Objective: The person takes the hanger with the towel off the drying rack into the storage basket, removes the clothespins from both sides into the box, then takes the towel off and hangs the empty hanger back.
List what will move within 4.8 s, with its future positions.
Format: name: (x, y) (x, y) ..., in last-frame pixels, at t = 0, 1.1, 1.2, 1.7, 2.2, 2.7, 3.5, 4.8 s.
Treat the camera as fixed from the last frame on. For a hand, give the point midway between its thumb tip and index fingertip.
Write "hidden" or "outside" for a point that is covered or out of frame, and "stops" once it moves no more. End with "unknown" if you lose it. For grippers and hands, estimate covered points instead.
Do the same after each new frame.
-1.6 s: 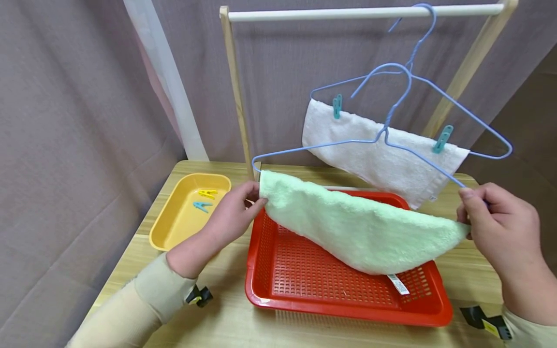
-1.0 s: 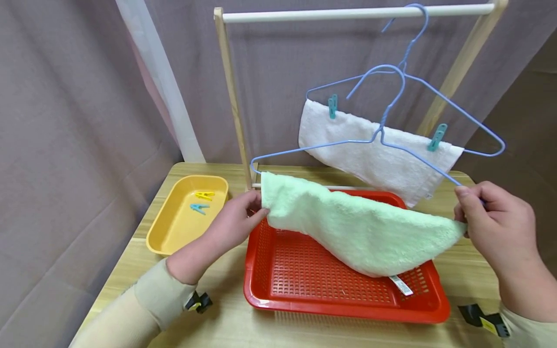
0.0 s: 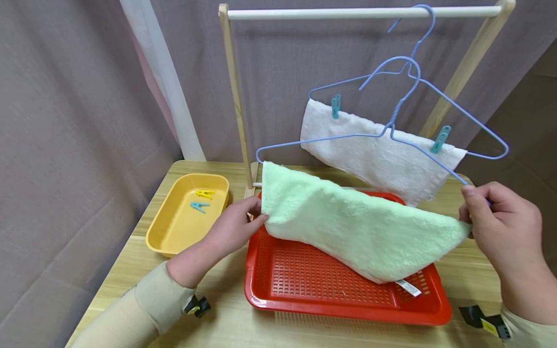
blue wire hanger: (387, 135) (385, 139) (385, 139) (383, 139) (389, 136) (397, 128) (392, 135) (393, 132)
left hand: (279, 214) (275, 179) (274, 179) (277, 187) (281, 191) (282, 200) (275, 187) (276, 203)

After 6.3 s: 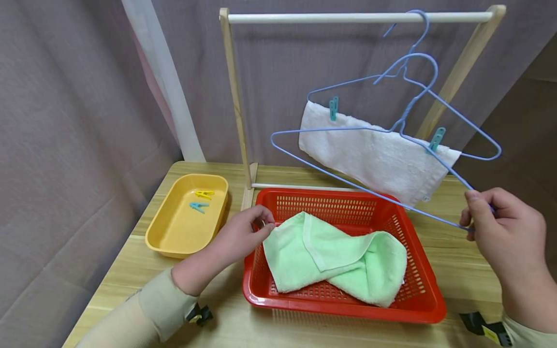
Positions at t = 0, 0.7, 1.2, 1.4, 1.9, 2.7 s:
blue wire hanger: (397, 132) (380, 134) (368, 119) (362, 106) (358, 72) (327, 47)
left hand: (283, 225) (274, 211) (257, 179) (252, 166) (248, 141) (246, 120)
right hand: (475, 201) (463, 196) (454, 179) (453, 166) (444, 135) (401, 108)

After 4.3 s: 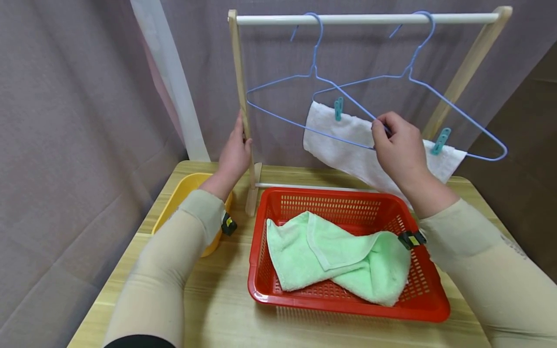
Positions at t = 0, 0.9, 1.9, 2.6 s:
white towel: (370, 157) (370, 157) (370, 157) (383, 158)
right hand: (382, 124) (409, 132) (491, 121) (477, 122)

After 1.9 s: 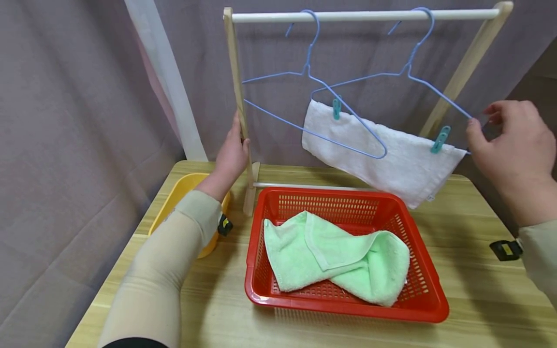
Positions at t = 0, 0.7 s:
right hand: (492, 120) (478, 121)

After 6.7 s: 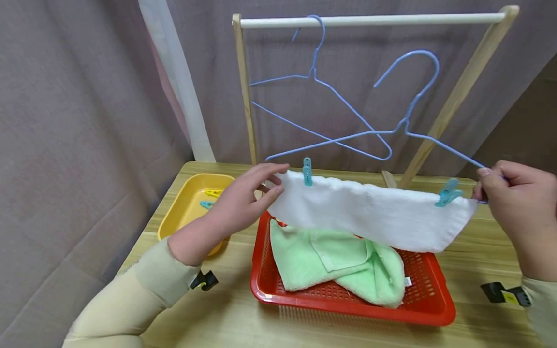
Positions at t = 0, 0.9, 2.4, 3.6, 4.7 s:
teal clothespin: hidden (290, 170) (286, 177) (258, 175) (221, 182)

